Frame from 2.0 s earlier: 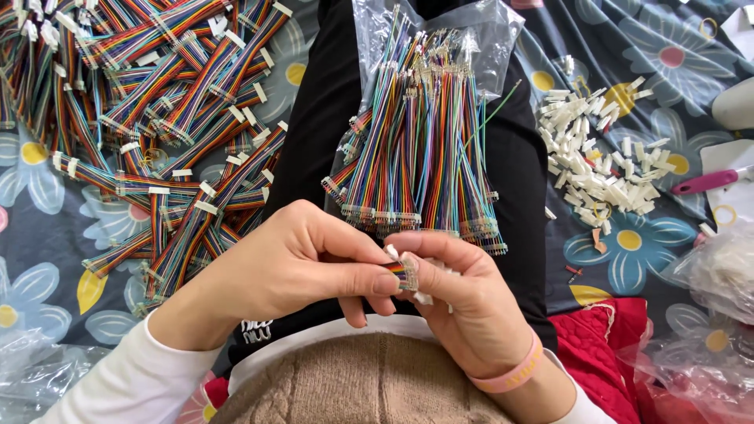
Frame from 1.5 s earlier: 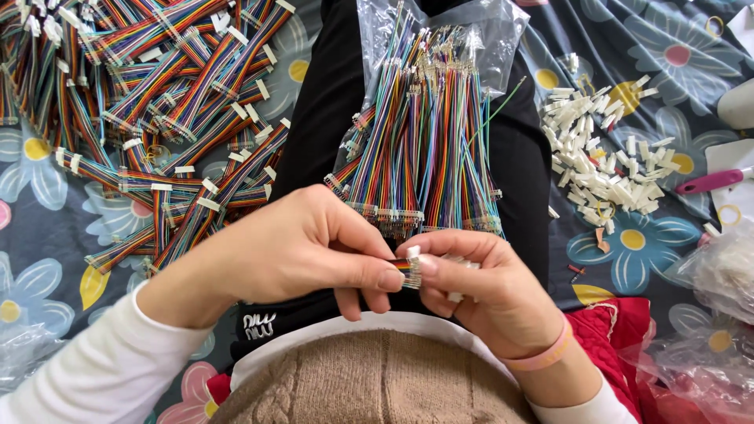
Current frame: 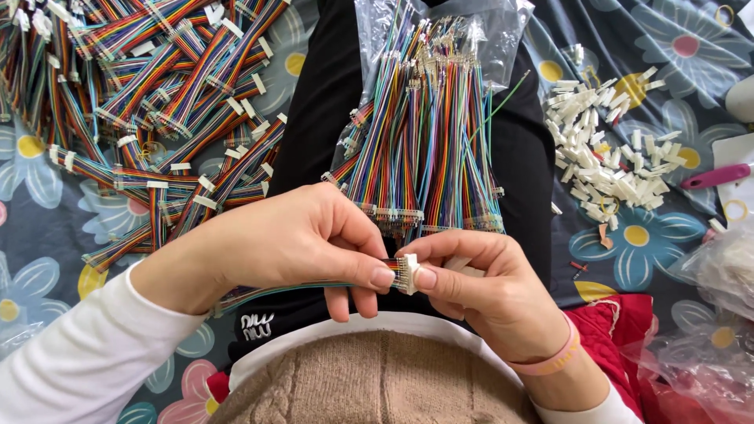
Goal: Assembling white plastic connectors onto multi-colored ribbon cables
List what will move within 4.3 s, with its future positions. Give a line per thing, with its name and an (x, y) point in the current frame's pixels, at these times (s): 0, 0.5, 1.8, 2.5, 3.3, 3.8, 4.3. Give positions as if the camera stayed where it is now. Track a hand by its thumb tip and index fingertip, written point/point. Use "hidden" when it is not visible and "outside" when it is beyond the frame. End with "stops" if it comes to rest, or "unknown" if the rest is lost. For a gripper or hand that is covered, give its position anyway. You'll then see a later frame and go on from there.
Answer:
rainbow ribbon cable: (316, 285) (318, 290) (393, 251) (391, 250) (374, 261) (367, 267) (383, 263)
white plastic connector: (409, 272) (411, 273) (410, 255) (405, 250) (418, 252) (417, 254) (407, 253)
left hand: (379, 283)/(384, 297) (386, 289)/(379, 305) (387, 269)/(386, 285) (381, 262)/(365, 290) (386, 251)/(388, 267) (384, 248)/(387, 271) (384, 258)/(373, 281)
right hand: (426, 277)/(411, 261) (427, 275)/(412, 262) (423, 262)/(414, 249) (410, 260)/(406, 246) (428, 260)/(418, 245) (428, 259)/(419, 246) (413, 263)/(409, 250)

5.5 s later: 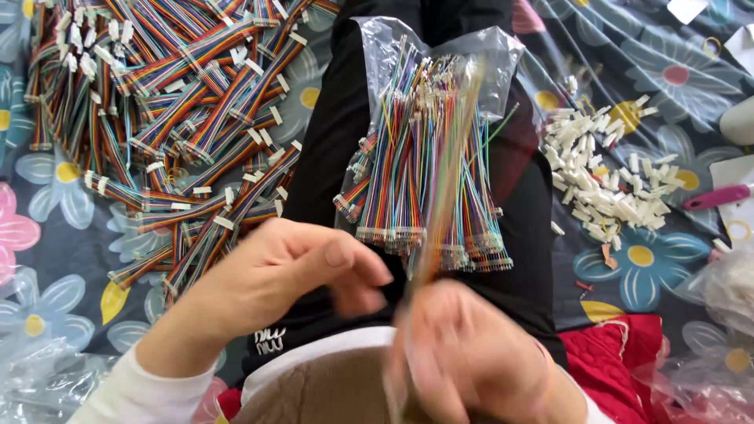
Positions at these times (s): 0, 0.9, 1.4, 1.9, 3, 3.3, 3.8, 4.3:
rainbow ribbon cable: (445, 200) (351, 194) (355, 214) (340, 308) (402, 262) (399, 260) (391, 289) (396, 303)
white plastic connector: hidden hidden hidden hidden hidden hidden (414, 264) (395, 284)
left hand: (348, 250)/(378, 285) (393, 264)/(413, 258) (342, 174)/(365, 183) (404, 270)/(400, 291) (391, 276)/(409, 276) (389, 279)/(403, 287) (385, 304)/(398, 306) (389, 319)/(396, 331)
right hand: (422, 362)/(412, 372) (403, 295)/(412, 312) (401, 307)/(407, 322) (432, 250)/(411, 240) (435, 243)/(418, 268) (430, 244)/(426, 279) (428, 275)/(407, 250) (423, 290)/(411, 292)

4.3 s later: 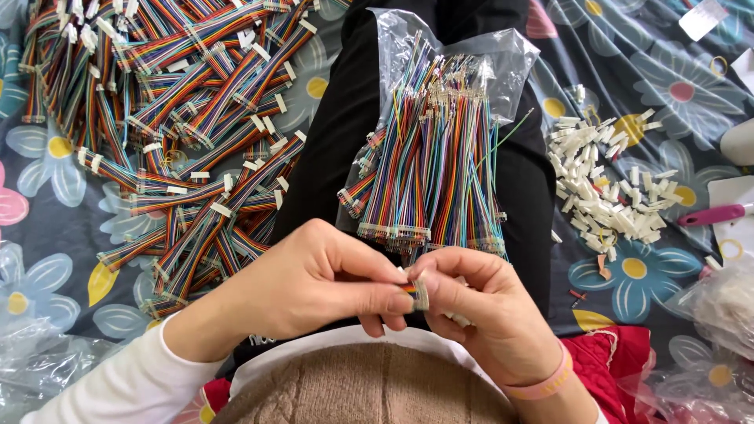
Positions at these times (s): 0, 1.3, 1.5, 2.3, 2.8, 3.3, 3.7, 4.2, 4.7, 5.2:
rainbow ribbon cable: (406, 291) (330, 302) (326, 301) (401, 280) (398, 276) (376, 270) (387, 264) (397, 277) (303, 241) (195, 200)
white plastic connector: (403, 273) (421, 290) (419, 284) (419, 277) (412, 274) (413, 273) (416, 264) (410, 273) (321, 218) (209, 150)
bunch of white plastic connectors: (457, 300) (472, 306) (469, 302) (467, 285) (456, 284) (457, 282) (461, 279) (456, 284) (479, 299) (428, 302)
left hand: (399, 306)/(405, 319) (394, 303)/(391, 317) (395, 299)/(389, 313) (384, 291)/(381, 317) (386, 287)/(372, 313) (381, 287)/(360, 307) (395, 278)/(373, 301) (388, 280)/(380, 307) (303, 200)/(295, 181) (400, 260)/(370, 270)
right hand: (432, 281)/(419, 282) (439, 294)/(426, 283) (436, 292)/(423, 280) (427, 285)/(418, 278) (416, 282)/(410, 274) (420, 280)/(413, 271) (422, 273)/(415, 266) (414, 280)/(407, 273) (469, 237)/(441, 234) (411, 252)/(396, 283)

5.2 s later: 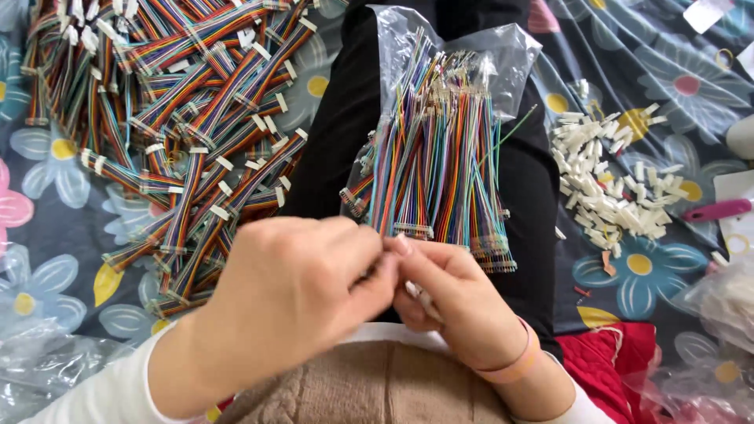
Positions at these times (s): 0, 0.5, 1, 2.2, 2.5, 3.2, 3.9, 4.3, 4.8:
rainbow ribbon cable: (384, 194) (381, 199) (377, 166) (365, 308) (370, 300) (337, 278) (394, 292) (397, 288) (401, 287)
bunch of white plastic connectors: (422, 299) (447, 338) hidden hidden hidden (451, 261) (434, 296) (451, 298) (445, 299)
left hand: (391, 258)/(361, 269) (379, 259)/(392, 271) (414, 272)/(442, 260) (426, 271)/(435, 287) (421, 262)/(429, 276) (382, 240)/(396, 247) (391, 306)/(401, 322) (390, 303)/(398, 321) (396, 305)/(403, 319)
right hand: (404, 249)/(390, 281) (416, 288)/(378, 302) (409, 286)/(402, 312) (453, 232)/(430, 233) (455, 235)/(425, 240) (470, 248)/(427, 192) (420, 291)/(414, 267) (424, 290)/(411, 279) (422, 286)/(401, 273)

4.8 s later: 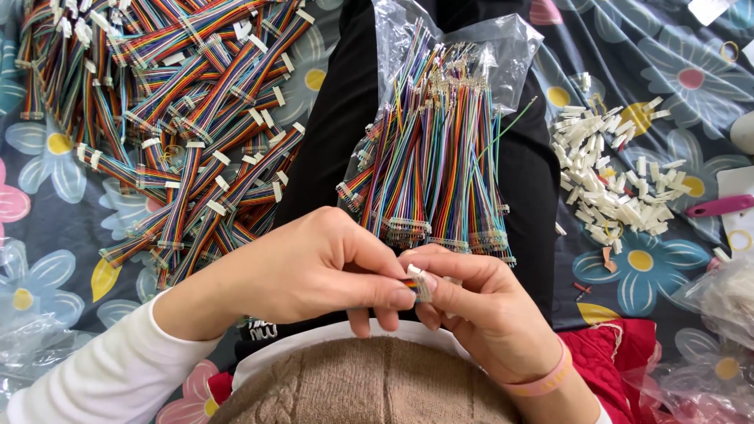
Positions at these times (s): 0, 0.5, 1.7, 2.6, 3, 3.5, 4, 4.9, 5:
rainbow ribbon cable: (406, 284) (324, 311) (323, 307) (319, 308) (391, 278) (389, 277) (362, 297) (381, 270) (379, 269)
bunch of white plastic connectors: (450, 297) (464, 297) (462, 296) (459, 287) (460, 284) (459, 282) (454, 283) stops
left hand: (401, 302)/(407, 317) (393, 310)/(392, 330) (391, 303)/(381, 324) (387, 304)/(380, 321) (389, 297)/(379, 315) (382, 293)/(367, 316) (384, 296)/(373, 325) (383, 288)/(360, 313) (383, 287)/(359, 310)
right hand: (427, 284)/(405, 269) (435, 291)/(416, 275) (433, 287)/(417, 269) (428, 288)/(411, 272) (419, 284)/(410, 268) (420, 282)/(412, 270) (412, 282)/(405, 271) (417, 272)/(410, 264) (413, 272)/(406, 264)

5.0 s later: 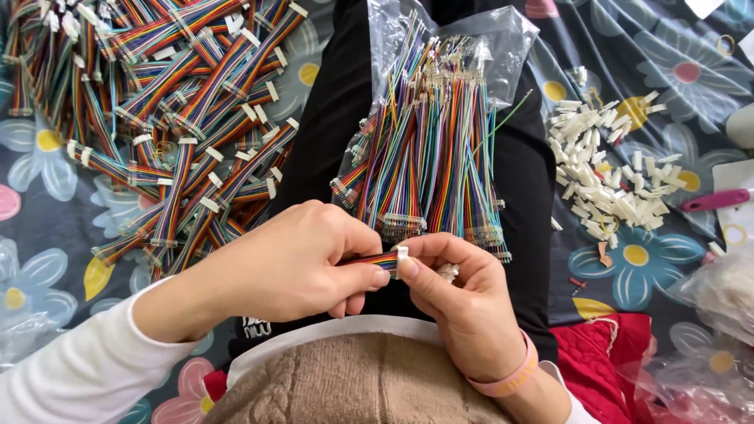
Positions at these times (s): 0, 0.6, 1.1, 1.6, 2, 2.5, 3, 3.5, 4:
rainbow ribbon cable: (371, 263) (347, 282) (192, 184) stops
white plastic connector: (401, 259) (385, 267) (215, 135) stops
rainbow ribbon cable: hidden hidden hidden (350, 204) (390, 188) (378, 172) (351, 284) (357, 289) (369, 295)
bunch of white plastic connectors: (448, 272) (441, 277) (495, 274) hidden hidden hidden hidden hidden hidden
left hand: (377, 281)/(353, 304) (358, 263)/(360, 293) (403, 237)/(405, 204) (392, 301)/(425, 253) (400, 284)/(434, 259) (400, 221)/(420, 233) (423, 241)/(422, 260) (420, 257)/(430, 263) (426, 256)/(436, 267)
right hand: (407, 266)/(400, 258) (401, 276)/(388, 263) (479, 228)/(461, 222) (404, 280)/(383, 298) (412, 287)/(400, 291) (407, 287)/(406, 295) (473, 220)/(437, 205) (455, 225)/(425, 233) (458, 226)/(439, 238)

